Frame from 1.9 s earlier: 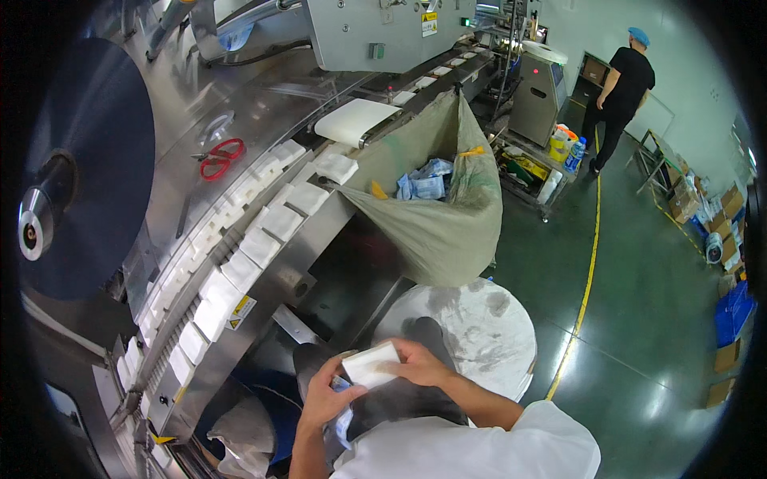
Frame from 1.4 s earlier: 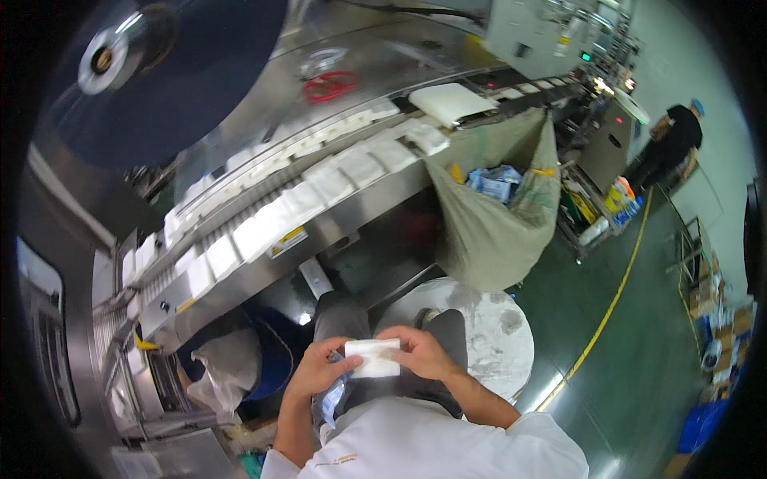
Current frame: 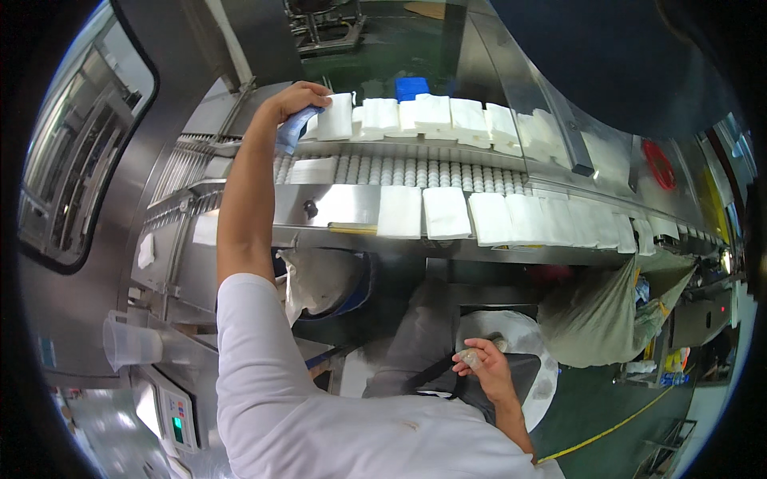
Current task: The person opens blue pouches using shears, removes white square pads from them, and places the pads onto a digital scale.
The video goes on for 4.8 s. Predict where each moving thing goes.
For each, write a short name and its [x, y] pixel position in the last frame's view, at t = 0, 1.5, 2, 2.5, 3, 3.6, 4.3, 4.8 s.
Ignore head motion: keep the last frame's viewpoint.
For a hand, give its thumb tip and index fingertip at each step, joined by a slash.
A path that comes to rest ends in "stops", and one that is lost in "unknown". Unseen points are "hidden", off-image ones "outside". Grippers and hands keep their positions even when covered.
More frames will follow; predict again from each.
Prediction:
white square pad: [334, 116] [422, 124] hidden hidden hidden hidden hidden hidden
blue pouch: [295, 127] [521, 315] [641, 289] hidden hidden hidden hidden hidden
blue pouch: hidden hidden outside outside outside outside [461, 397] [458, 358]
left hand: [330, 102]/[332, 98] [527, 303]/[524, 281] [329, 376]/[320, 367] [215, 477]/outside outside [254, 454]/[212, 434] [446, 395]/[441, 360] [383, 361]/[408, 328]
right hand: [471, 357]/[469, 344] [530, 329]/[531, 326] [636, 275]/[641, 280] [563, 283]/[572, 275] [538, 299]/[544, 291] [491, 311]/[495, 302] [467, 377]/[466, 369] [472, 358]/[470, 348]

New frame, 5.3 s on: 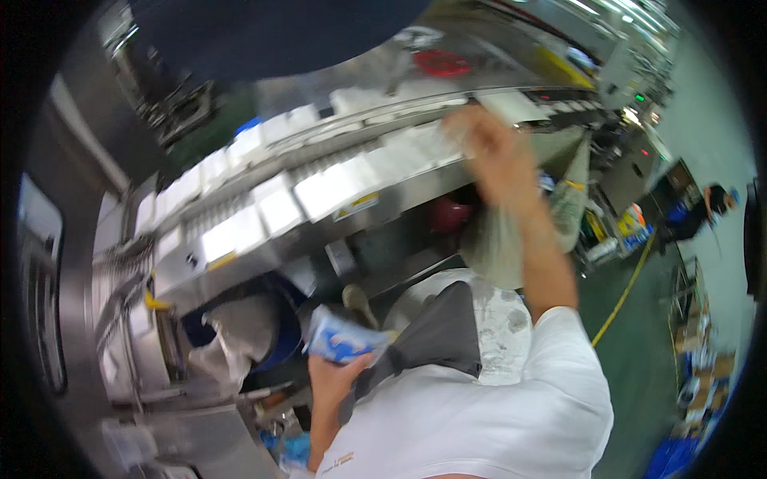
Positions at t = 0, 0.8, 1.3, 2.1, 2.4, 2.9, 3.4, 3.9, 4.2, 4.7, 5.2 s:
red-handled shears: [440, 62] [544, 91] [422, 334] [411, 335] [426, 322] [475, 68] [461, 68] stops
blue pouch: [345, 340] [326, 327] [313, 285] [318, 301] [298, 304] [364, 319] [372, 307] [383, 326] [377, 339] [330, 325] [340, 309]
white square pad: hidden hidden hidden hidden hidden hidden hidden hidden hidden [320, 311] [361, 310]
left hand: [371, 356]/[340, 329] [353, 352]/[315, 318] [341, 308]/[311, 285] [342, 319]/[309, 299] [324, 324]/[293, 306] [381, 345]/[356, 317] [381, 332]/[376, 312] [378, 337]/[355, 315] [358, 325]/[362, 322] [288, 299]/[296, 299] [337, 288]/[336, 286]
right hand: [453, 141]/[447, 132] [538, 98]/[541, 81] [429, 358]/[418, 334] [419, 345]/[422, 339] [431, 325]/[429, 316] [471, 66]/[488, 64] [419, 322]/[390, 302] [400, 318]/[391, 314] [389, 333]/[383, 327] [395, 337]/[389, 332] [374, 312]/[372, 286]

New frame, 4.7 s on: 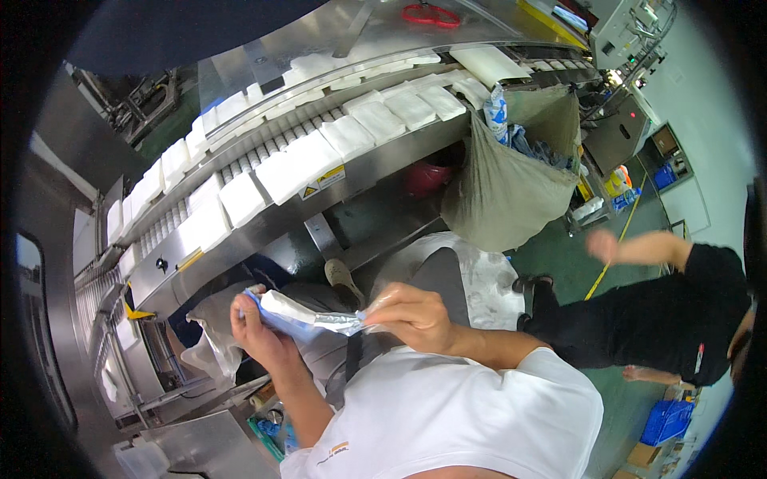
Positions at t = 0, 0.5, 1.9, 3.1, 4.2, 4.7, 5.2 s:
blue pouch: [300, 323] [307, 304] [316, 376] [329, 375] [315, 365] [281, 361] [283, 381]
white square pad: [289, 308] [316, 310] [291, 314] [321, 333] [311, 307] [254, 263] [180, 138]
left hand: [255, 298]/[264, 295] [302, 282]/[301, 279] [309, 322]/[305, 311] [340, 337]/[324, 313] [323, 325]/[308, 301] [268, 317]/[256, 301] [260, 343]/[249, 330]
right hand: [372, 326]/[364, 323] [345, 304]/[339, 275] [333, 295]/[317, 270] [347, 295]/[342, 287] [342, 280]/[325, 266] [288, 248]/[278, 235] [182, 134]/[191, 130]

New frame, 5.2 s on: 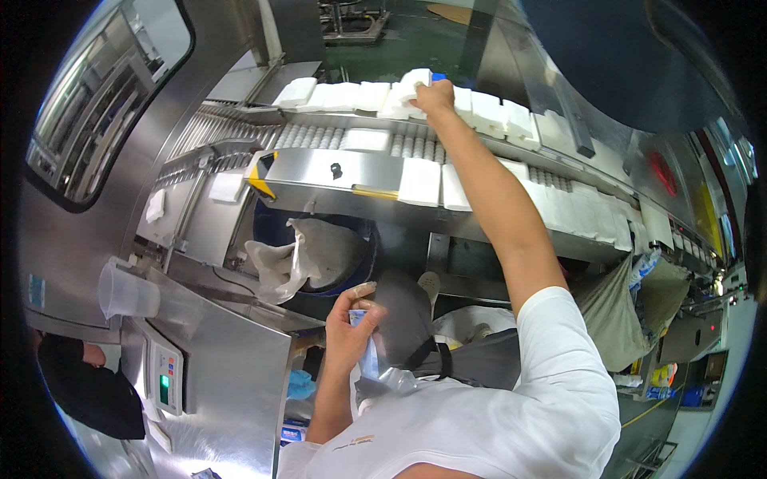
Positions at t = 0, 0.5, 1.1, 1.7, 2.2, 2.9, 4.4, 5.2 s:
blue pouch: [370, 353] [399, 333] [666, 282] hidden hidden hidden hidden hidden
white square pad: [415, 86] [426, 101] hidden hidden hidden hidden hidden hidden
blue pouch: hidden hidden hidden hidden [237, 418] [444, 339] [417, 306] [424, 310]
left hand: [381, 310]/[372, 290] [400, 297]/[388, 275] [447, 319]/[442, 294] [199, 466]/outside [251, 441]/[226, 420] [429, 347]/[426, 325] [425, 319]/[420, 302] [433, 338]/[430, 311]
right hand: [413, 84]/[420, 86] [440, 267]/[441, 235] [648, 282]/[648, 284] [533, 255]/[537, 243] [463, 302]/[461, 286] [470, 348]/[469, 338] [437, 330]/[436, 330] [505, 326]/[501, 309]

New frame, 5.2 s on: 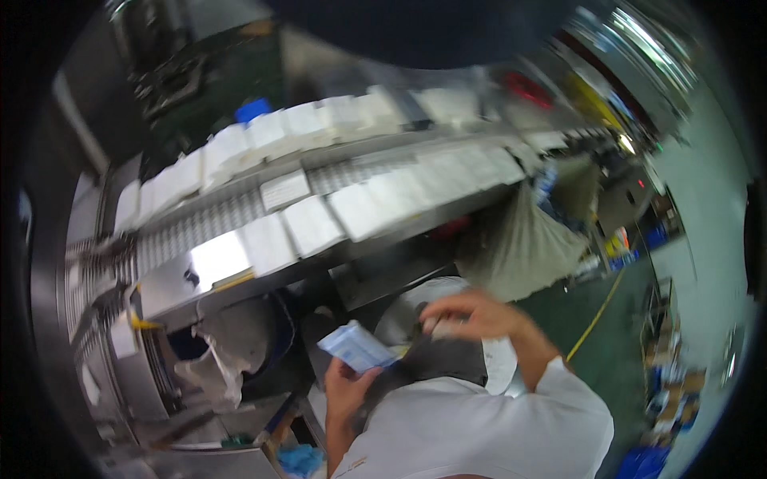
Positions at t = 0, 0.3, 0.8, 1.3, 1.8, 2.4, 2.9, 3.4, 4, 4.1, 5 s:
red-handled shears: [526, 90] [526, 90] [536, 85] [511, 298] [465, 356] [521, 322] [507, 79] [518, 94] stops
blue pouch: [356, 348] [371, 357] [396, 359] [354, 330] [379, 308] [365, 318] [390, 344] [405, 344] [415, 367] [418, 373] [428, 359]
left hand: [380, 369]/[362, 346] [394, 378]/[373, 351] [412, 385]/[394, 358] [385, 352]/[355, 329] [408, 335]/[383, 314] [399, 348]/[368, 319] [412, 373]/[387, 343] [406, 369]/[395, 344] [418, 359]/[417, 353] [410, 356]/[412, 353] [411, 328]/[415, 327]
right hand: [440, 332]/[428, 317] [570, 102]/[577, 96] [533, 80]/[536, 63] [509, 325]/[505, 300] [463, 374]/[461, 355] [522, 335]/[519, 314] [505, 82]/[517, 75] [452, 372]/[443, 367] [437, 355]/[433, 352] [436, 363]/[435, 365] [436, 327]/[429, 317]

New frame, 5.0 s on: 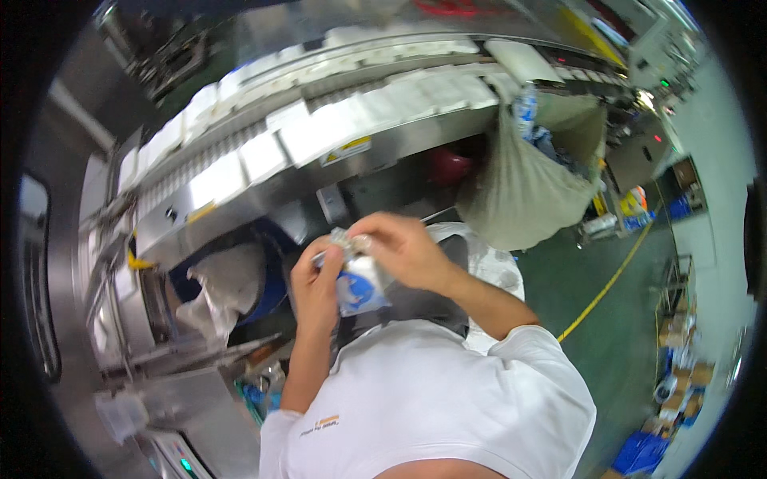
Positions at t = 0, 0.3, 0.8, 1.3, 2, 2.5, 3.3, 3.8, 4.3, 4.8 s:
blue pouch: [356, 283] [353, 280] [358, 281] [337, 295] [368, 301] [421, 272] [594, 149] hidden hidden hidden
white square pad: hidden [362, 268] [371, 260] [401, 209] [386, 223] [410, 203] [380, 234] [360, 250] [310, 250] [235, 122]
left hand: [337, 248]/[345, 248] [338, 252]/[342, 257] [330, 254]/[334, 257] [310, 258]/[314, 263] [370, 239]/[373, 235] [404, 223]/[402, 220] [358, 254]/[375, 248] [339, 265]/[355, 264] [307, 270]/[310, 260] [253, 268]/[266, 267]
right hand: [363, 247]/[356, 237] [369, 278]/[361, 259] [389, 265]/[386, 250] [428, 202]/[424, 195] [406, 265]/[405, 226] [428, 262]/[424, 245] [588, 149]/[594, 143] [405, 230]/[385, 212] [321, 246]/[313, 230] [239, 115]/[249, 120]

